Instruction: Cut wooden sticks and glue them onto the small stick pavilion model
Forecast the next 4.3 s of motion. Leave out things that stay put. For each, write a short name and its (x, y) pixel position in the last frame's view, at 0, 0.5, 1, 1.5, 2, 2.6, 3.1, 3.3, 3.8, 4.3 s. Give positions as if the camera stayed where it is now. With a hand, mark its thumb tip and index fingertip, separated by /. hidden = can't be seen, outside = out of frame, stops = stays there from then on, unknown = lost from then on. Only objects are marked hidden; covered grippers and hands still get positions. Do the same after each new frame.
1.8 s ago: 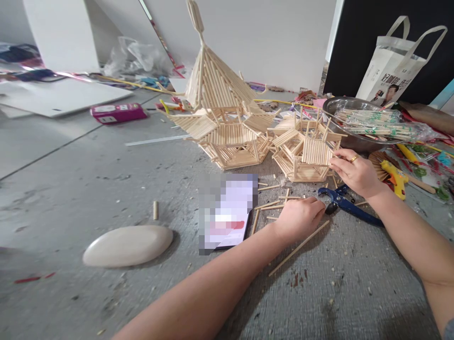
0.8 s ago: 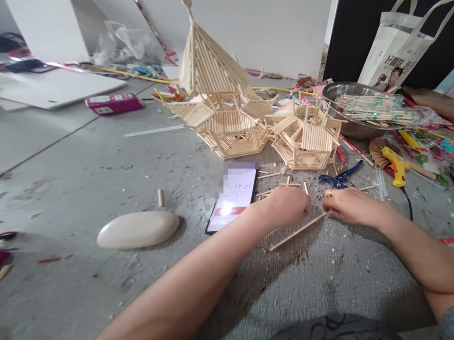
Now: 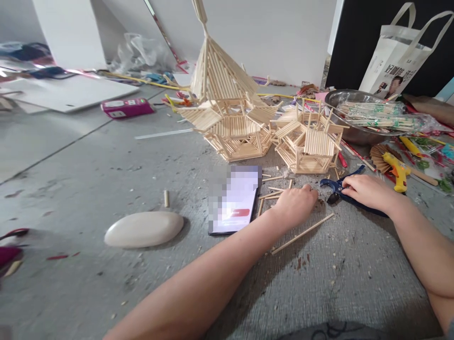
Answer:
left hand: (314, 201)/(311, 201) (317, 197)/(320, 189) (305, 185)/(308, 155) (297, 166)/(300, 152) (285, 130)/(286, 126) (282, 131)/(287, 126) (296, 137)/(295, 137) (307, 189)/(301, 194) (314, 204)/(310, 204) (307, 204)/(308, 207)
right hand: (344, 190)/(347, 192) (342, 191)/(344, 191) (341, 190)/(343, 191) (341, 189)/(343, 191) (341, 190)/(343, 191) (340, 189)/(342, 190) (342, 189)/(344, 190) (350, 183)/(349, 184) (350, 185)/(348, 187) (360, 184)/(358, 187)

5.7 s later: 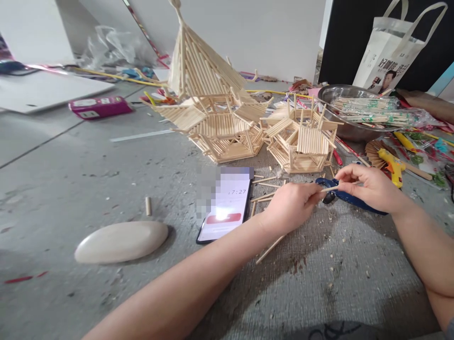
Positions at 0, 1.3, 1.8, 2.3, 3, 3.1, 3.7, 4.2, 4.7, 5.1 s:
short wooden stick: (328, 190) (331, 167) (330, 162) (328, 163) (329, 163) (329, 164) (332, 170) (331, 166) (333, 167) (334, 169)
left hand: (321, 194)/(318, 202) (335, 175)/(338, 185) (334, 173)/(336, 183) (333, 173)/(334, 182) (333, 174)/(335, 182) (333, 174)/(335, 181) (330, 172)/(338, 182) (326, 171)/(325, 185) (332, 171)/(327, 185) (332, 172)/(328, 189)
right hand: (338, 186)/(337, 182) (329, 155)/(324, 163) (330, 157)/(323, 163) (329, 157)/(324, 163) (329, 156)/(325, 163) (329, 157)/(325, 164) (332, 162)/(326, 168) (329, 170)/(318, 177) (329, 176)/(317, 176) (332, 177)/(318, 182)

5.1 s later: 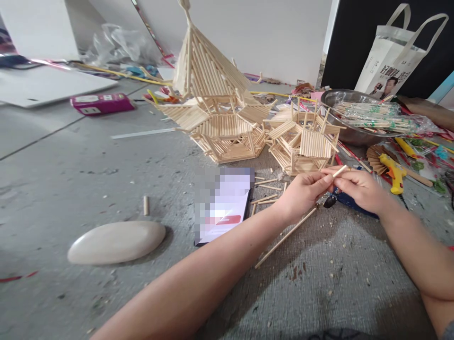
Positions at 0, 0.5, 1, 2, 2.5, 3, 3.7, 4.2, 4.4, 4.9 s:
blue pipe cutter: (344, 197) (349, 199) (371, 177) (361, 182) (367, 175) (378, 176) (347, 189) (346, 191) stops
short wooden stick: (337, 173) (348, 185) (335, 169) (356, 195) (356, 192) (332, 168) (336, 172) (339, 177) stops
left hand: (335, 177)/(331, 194) (342, 189)/(337, 206) (329, 176)/(329, 191) (351, 201)/(355, 219) (351, 199)/(354, 216) (328, 176)/(330, 191) (330, 181)/(332, 192) (332, 186)/(333, 195) (334, 187)/(333, 197) (334, 188)/(332, 199)
right hand: (335, 182)/(320, 186) (361, 216)/(365, 211) (395, 193)/(393, 195) (361, 224)/(339, 191) (367, 212)/(353, 192) (365, 203)/(360, 184) (350, 209)/(345, 179) (349, 210)/(343, 186) (352, 212)/(342, 188) (352, 213)/(341, 191)

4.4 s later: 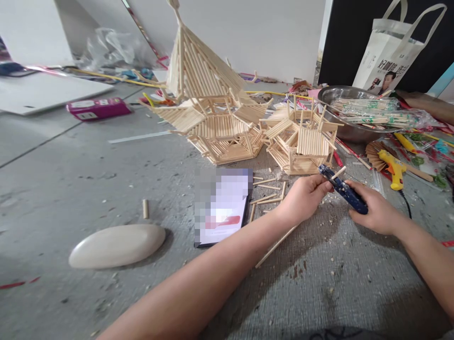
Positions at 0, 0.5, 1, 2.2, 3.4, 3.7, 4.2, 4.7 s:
blue pipe cutter: (345, 189) (344, 190) (342, 189) (341, 203) (345, 216) stops
short wooden stick: (337, 175) (337, 175) (337, 174) hidden (331, 173) (331, 173) (331, 169) (335, 150)
left hand: (332, 184)/(332, 195) (332, 185)/(330, 197) (330, 184)/(328, 193) (322, 198)/(316, 204) (323, 190)/(330, 187) (325, 184)/(325, 185) (327, 169)/(324, 174) (330, 168)/(334, 175)
right hand: (351, 209)/(341, 185) (351, 210)/(340, 188) (351, 207)/(342, 193) (347, 220)/(351, 222) (356, 233)/(345, 201) (351, 235)/(341, 200) (333, 167)/(331, 166) (339, 162)/(337, 162)

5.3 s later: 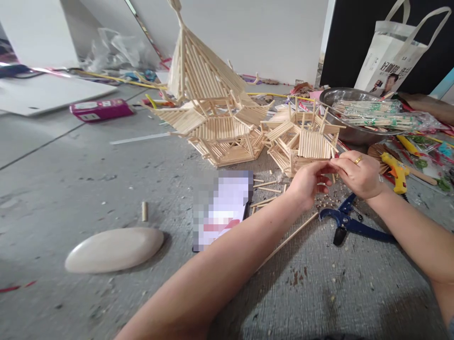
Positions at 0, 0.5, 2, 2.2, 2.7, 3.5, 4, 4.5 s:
blue pipe cutter: (348, 221) (348, 221) (348, 221) (348, 221) (347, 220) (364, 177) (368, 175) (381, 177)
short wooden stick: (335, 149) (335, 148) (339, 188) (325, 182) (318, 186) stops
left hand: (328, 163)/(335, 166) (326, 164)/(333, 166) (338, 193)/(338, 196) (330, 189)/(326, 192) (318, 180)/(321, 187) (329, 186)/(329, 194) (329, 185)/(328, 197) (326, 184)/(323, 194)
right hand: (334, 163)/(330, 163) (331, 164)/(330, 162) (336, 192)/(336, 190) (346, 196)/(342, 185) (361, 233)/(360, 222) (399, 189)/(371, 183) (366, 203)/(336, 189) (372, 217)/(348, 186)

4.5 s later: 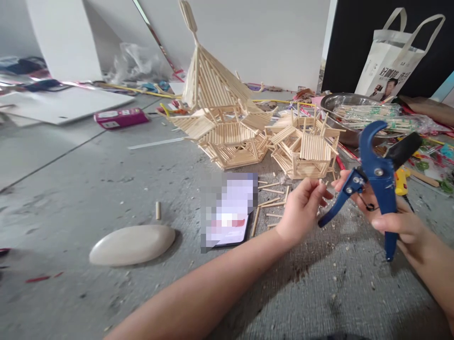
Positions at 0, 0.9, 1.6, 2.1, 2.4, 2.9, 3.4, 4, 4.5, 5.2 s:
blue pipe cutter: (377, 177) (336, 186) (335, 188) (335, 189) (334, 189) (333, 187) (332, 186) (331, 188) (330, 189) (333, 185)
left hand: (326, 184)/(324, 194) (324, 188)/(325, 191) (322, 190)/(322, 199) (320, 192)/(320, 200) (322, 194)/(319, 202) (324, 191)/(321, 196) (324, 190)/(323, 193) (322, 192)/(323, 198) (322, 195)/(322, 198) (326, 194)/(322, 196)
right hand: (370, 216)/(347, 186) (347, 206)/(337, 179) (350, 205)/(337, 182) (349, 205)/(338, 183) (346, 205)/(337, 186) (341, 202)/(336, 192) (342, 204)/(334, 180) (343, 204)/(335, 184) (341, 205)/(335, 189) (339, 202)/(336, 189)

